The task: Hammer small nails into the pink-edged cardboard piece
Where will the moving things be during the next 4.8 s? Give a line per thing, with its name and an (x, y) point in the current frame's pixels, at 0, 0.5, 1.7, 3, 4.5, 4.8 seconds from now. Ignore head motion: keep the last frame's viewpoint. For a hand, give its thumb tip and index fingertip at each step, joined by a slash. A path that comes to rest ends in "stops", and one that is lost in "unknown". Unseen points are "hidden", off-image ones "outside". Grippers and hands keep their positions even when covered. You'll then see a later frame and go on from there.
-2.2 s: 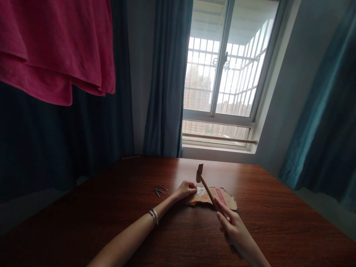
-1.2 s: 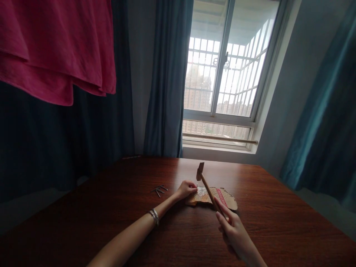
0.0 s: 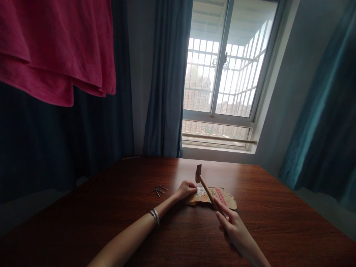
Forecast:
wooden-handled hammer: (210, 197) (210, 199) (233, 200) (249, 207) stops
pink-edged cardboard piece: (208, 197) (208, 197) (204, 190) (206, 193) stops
left hand: (198, 190)/(197, 191) (198, 190)/(197, 191) (190, 182)/(194, 182) (190, 184)/(194, 185) (188, 182)/(191, 181) (169, 176)/(171, 177)
right hand: (217, 210)/(215, 199) (216, 211)/(214, 200) (237, 213)/(238, 206) (256, 221)/(257, 220) (208, 190)/(204, 189) (208, 189)/(204, 189)

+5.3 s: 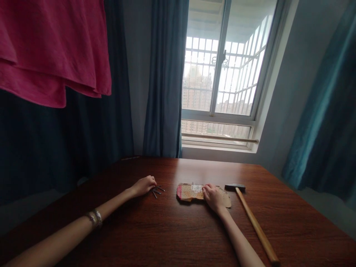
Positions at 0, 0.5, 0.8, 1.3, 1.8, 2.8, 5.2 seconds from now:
small metal nail: hidden (155, 185) (167, 177) (198, 186) (200, 185) (196, 181) (195, 184)
left hand: (156, 186)/(156, 188) (155, 185)/(154, 188) (168, 177)/(168, 178) (197, 188)/(198, 189) (195, 185)/(196, 184) (188, 186)/(192, 177) unknown
right hand: (205, 189)/(203, 190) (205, 189)/(202, 190) (205, 189)/(203, 188) (201, 185)/(198, 185) (202, 185)/(200, 185) (199, 180)/(196, 179) (197, 187)/(193, 188)

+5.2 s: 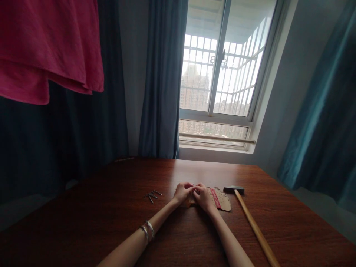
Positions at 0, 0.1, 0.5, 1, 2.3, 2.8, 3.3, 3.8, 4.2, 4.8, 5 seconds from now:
wooden-handled hammer: (248, 214) (248, 214) (247, 213) (247, 215) (225, 203) (210, 202) (206, 202) stops
right hand: (195, 191)/(191, 191) (198, 192)/(193, 190) (250, 220)/(251, 212) (254, 235)/(259, 233) (231, 230)/(229, 219) (217, 222)/(217, 208) (216, 220)/(215, 209) (216, 221)/(213, 209) (216, 222)/(214, 209) stops

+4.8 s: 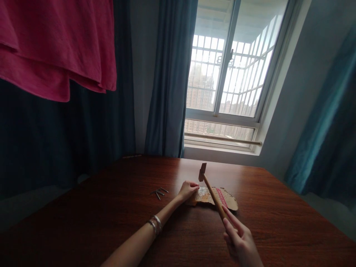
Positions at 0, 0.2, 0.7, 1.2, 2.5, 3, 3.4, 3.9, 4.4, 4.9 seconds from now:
wooden-handled hammer: (215, 200) (214, 199) (214, 199) (214, 200) (227, 201) (259, 213) (258, 215) stops
left hand: (199, 187)/(200, 188) (199, 187)/(200, 190) (199, 187)/(199, 191) (200, 187)/(199, 191) (199, 190)/(200, 189) (201, 194)/(198, 192) stops
right hand: (225, 217)/(223, 207) (224, 218)/(222, 207) (224, 218)/(220, 208) (225, 219)/(221, 209) (235, 222)/(235, 212) (267, 233)/(271, 228) (268, 236)/(270, 231) (266, 236)/(273, 231) (268, 244)/(270, 237) (220, 194)/(215, 189)

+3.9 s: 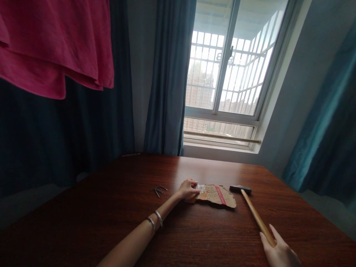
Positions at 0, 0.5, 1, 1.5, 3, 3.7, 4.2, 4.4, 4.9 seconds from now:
small metal nail: hidden hidden hidden hidden (172, 184) (203, 183) (204, 184) (206, 184) (202, 183)
left hand: (201, 192)/(197, 191) (200, 192)/(198, 190) (201, 192)/(197, 191) (201, 191)/(199, 186) (171, 183)/(170, 185) (203, 184)/(202, 186) (205, 185)/(204, 188) (205, 186)/(203, 188) (192, 166)/(195, 169)
right hand: (264, 232)/(270, 227) (265, 240)/(268, 233) (219, 192)/(214, 186) (209, 192)/(205, 191) (209, 192)/(206, 191) (205, 186)/(202, 184) (206, 186)/(203, 183) (206, 186)/(204, 184) (202, 182)/(201, 182)

